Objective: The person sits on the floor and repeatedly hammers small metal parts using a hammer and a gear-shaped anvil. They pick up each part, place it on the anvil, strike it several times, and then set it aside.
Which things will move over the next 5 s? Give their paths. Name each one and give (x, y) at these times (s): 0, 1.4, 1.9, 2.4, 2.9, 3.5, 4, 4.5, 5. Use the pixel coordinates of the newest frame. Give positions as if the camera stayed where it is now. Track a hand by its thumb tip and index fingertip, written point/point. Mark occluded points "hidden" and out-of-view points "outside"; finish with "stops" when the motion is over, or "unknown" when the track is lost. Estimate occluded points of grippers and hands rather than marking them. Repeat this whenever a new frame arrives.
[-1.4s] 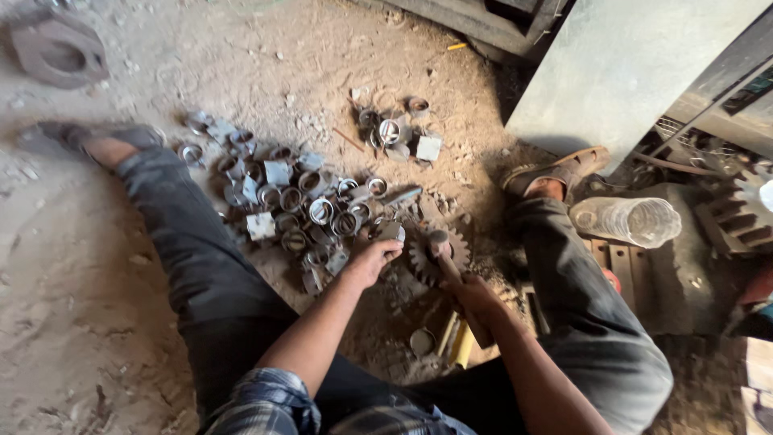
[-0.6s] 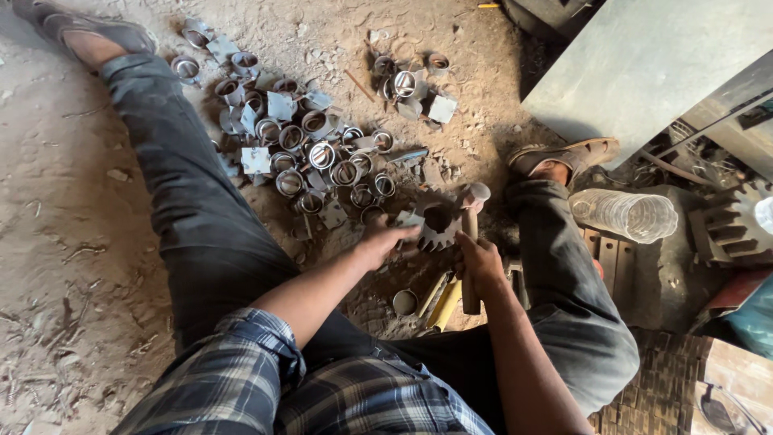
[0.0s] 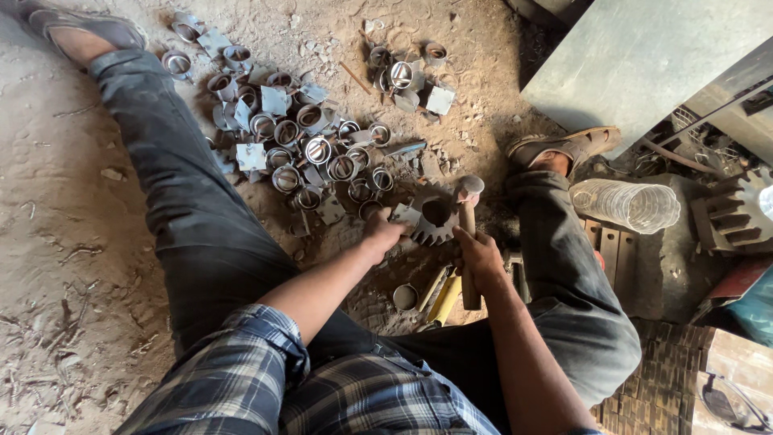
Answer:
hammer with wooden handle: (467, 215) (459, 216) (500, 210) (476, 207) (443, 221) (503, 205) (460, 214) (451, 221) (451, 216)
metal ring part with square plate: (406, 217) (411, 216) (421, 223) (417, 221) (419, 221) (414, 216) (417, 223) stops
left hand: (409, 224)/(394, 208) (410, 225)/(409, 226) (413, 229)/(404, 227) (413, 223)/(409, 224) (413, 225)/(408, 229) (406, 218)/(406, 216) (411, 225)/(409, 222) (413, 226)/(400, 214) (415, 226)/(411, 231)
right hand: (455, 230)/(455, 239) (454, 230)/(452, 242) (484, 230)/(475, 244) (467, 232)/(460, 231) (438, 236)/(443, 257) (488, 229)/(477, 239) (456, 232)/(454, 249) (447, 237)/(446, 262) (450, 233)/(447, 255)

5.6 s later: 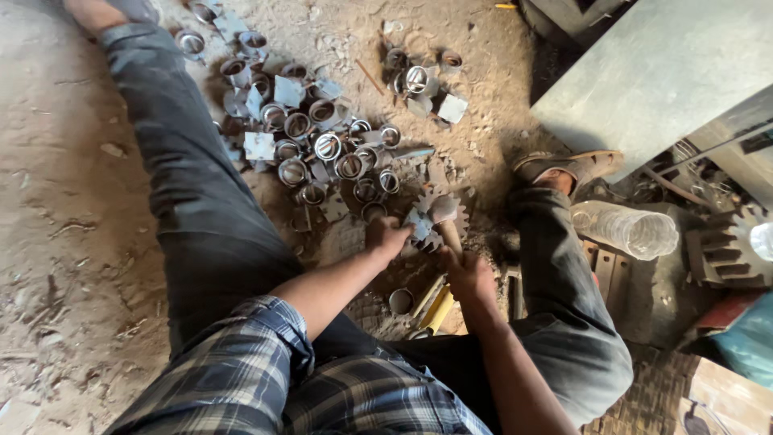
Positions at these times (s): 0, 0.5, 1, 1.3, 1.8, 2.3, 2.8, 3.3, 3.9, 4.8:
hammer with wooden handle: (448, 230) (445, 229) (444, 227) (444, 226) (447, 225) (476, 219) (442, 227) (497, 211) (468, 223) (456, 220)
right hand: (445, 249)/(445, 266) (442, 252)/(440, 270) (440, 247)/(437, 269) (441, 248)/(438, 264) (443, 250)/(445, 269) (469, 238)/(460, 246) (439, 244)/(437, 267) (484, 237)/(474, 253) (460, 240)/(453, 254) (452, 244)/(449, 255)

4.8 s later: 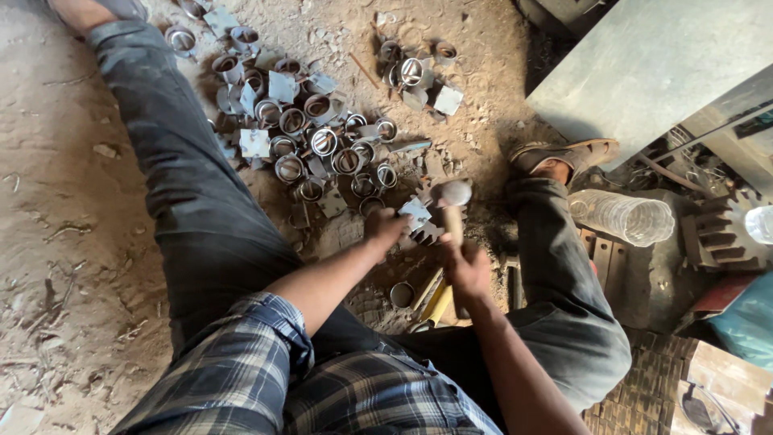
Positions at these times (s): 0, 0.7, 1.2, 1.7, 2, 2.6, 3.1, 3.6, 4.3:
hammer with wooden handle: (452, 215) (463, 214) (450, 219) (456, 216) (479, 213) (480, 206) (440, 222) (457, 215) (455, 221)
right hand: (448, 240)/(445, 251) (462, 233)/(457, 255) (442, 238)/(442, 262) (450, 238)/(453, 261) (467, 235)/(462, 242) (469, 231)/(465, 246) (435, 240)/(439, 262) (455, 236)/(453, 259) (451, 240)/(450, 259)

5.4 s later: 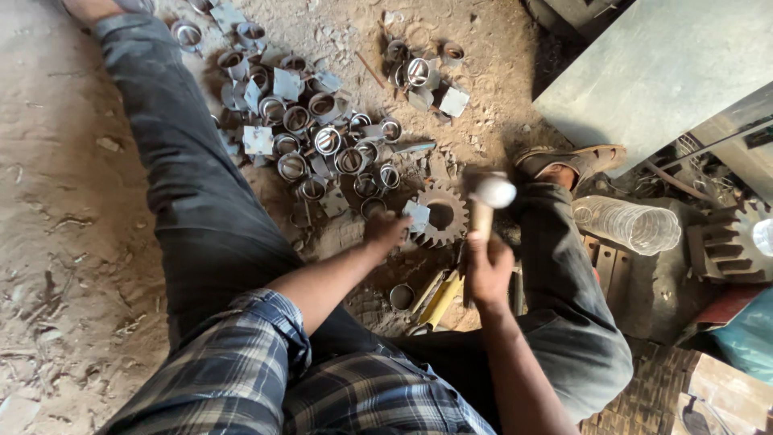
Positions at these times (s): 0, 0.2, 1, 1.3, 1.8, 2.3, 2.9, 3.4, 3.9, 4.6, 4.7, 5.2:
hammer with wooden handle: (484, 208) (517, 216) (440, 219) (440, 219) (473, 209) (437, 219) (439, 221) (440, 215) (484, 217) (440, 221) stops
right hand: (474, 232)/(468, 243) (493, 238)/(482, 248) (442, 245)/(441, 263) (432, 242)/(442, 260) (468, 232)/(460, 238) (436, 243)/(439, 263) (436, 246)/(441, 260) (438, 240)/(439, 264) (465, 235)/(464, 229) (441, 247)/(437, 270) stops

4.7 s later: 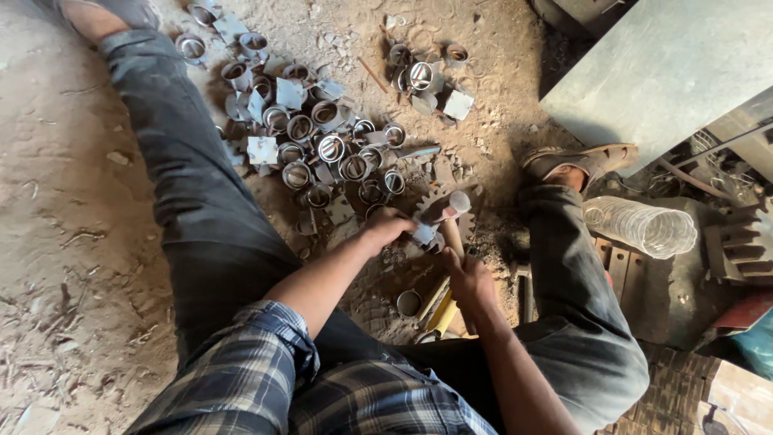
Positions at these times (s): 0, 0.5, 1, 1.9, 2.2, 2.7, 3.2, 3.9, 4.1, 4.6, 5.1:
hammer with wooden handle: (452, 225) (447, 222) (472, 218) (440, 218) (433, 224) (484, 201) (452, 219) (466, 220) (474, 220) (463, 232) (465, 233)
metal ring part with square plate: (423, 232) (421, 228) (415, 226) (421, 229) (414, 227) (423, 227) (424, 227) (421, 218) (418, 205) (399, 212) (434, 76)
left hand: (414, 228)/(411, 226) (418, 235)/(418, 234) (411, 227)/(408, 227) (412, 227)/(407, 230) (420, 235)/(415, 232) (419, 224)/(413, 230) (421, 225)/(413, 225) (416, 216)/(410, 217) (411, 205)/(412, 205) (392, 215)/(393, 212) (428, 108)/(419, 99)
right hand: (448, 250)/(450, 272) (447, 249)/(449, 272) (462, 239)/(465, 235) (438, 250)/(449, 262) (432, 256)/(448, 257) (467, 236)/(475, 228) (455, 250)/(468, 260) (460, 250)/(469, 260) (459, 253)/(468, 262) (448, 263)/(452, 272) (450, 261)/(455, 274)

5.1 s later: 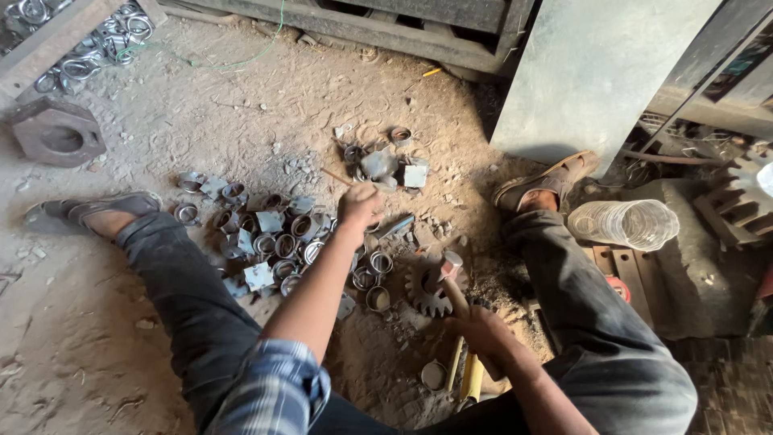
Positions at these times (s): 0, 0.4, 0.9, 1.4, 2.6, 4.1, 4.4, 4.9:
hammer with wooden handle: (454, 289) (444, 298) (446, 297) (444, 289) (455, 283) (447, 286) (457, 290) (480, 267)
metal ring part with square plate: hidden (336, 234) (341, 235) (355, 224) (424, 292) stops
left hand: (381, 193)/(373, 187) (327, 262)/(326, 256) (350, 251)/(342, 226) (347, 231)/(342, 226) (410, 296)/(410, 301) (415, 293)/(400, 292) (417, 296)/(413, 304) (415, 298)/(409, 303)
right hand: (448, 321)/(461, 331) (444, 334)/(457, 321) (447, 330)/(462, 322) (446, 315)/(454, 318) (450, 300)/(455, 319) (450, 311)/(456, 315) (450, 313)/(449, 303) (471, 299)/(471, 297)

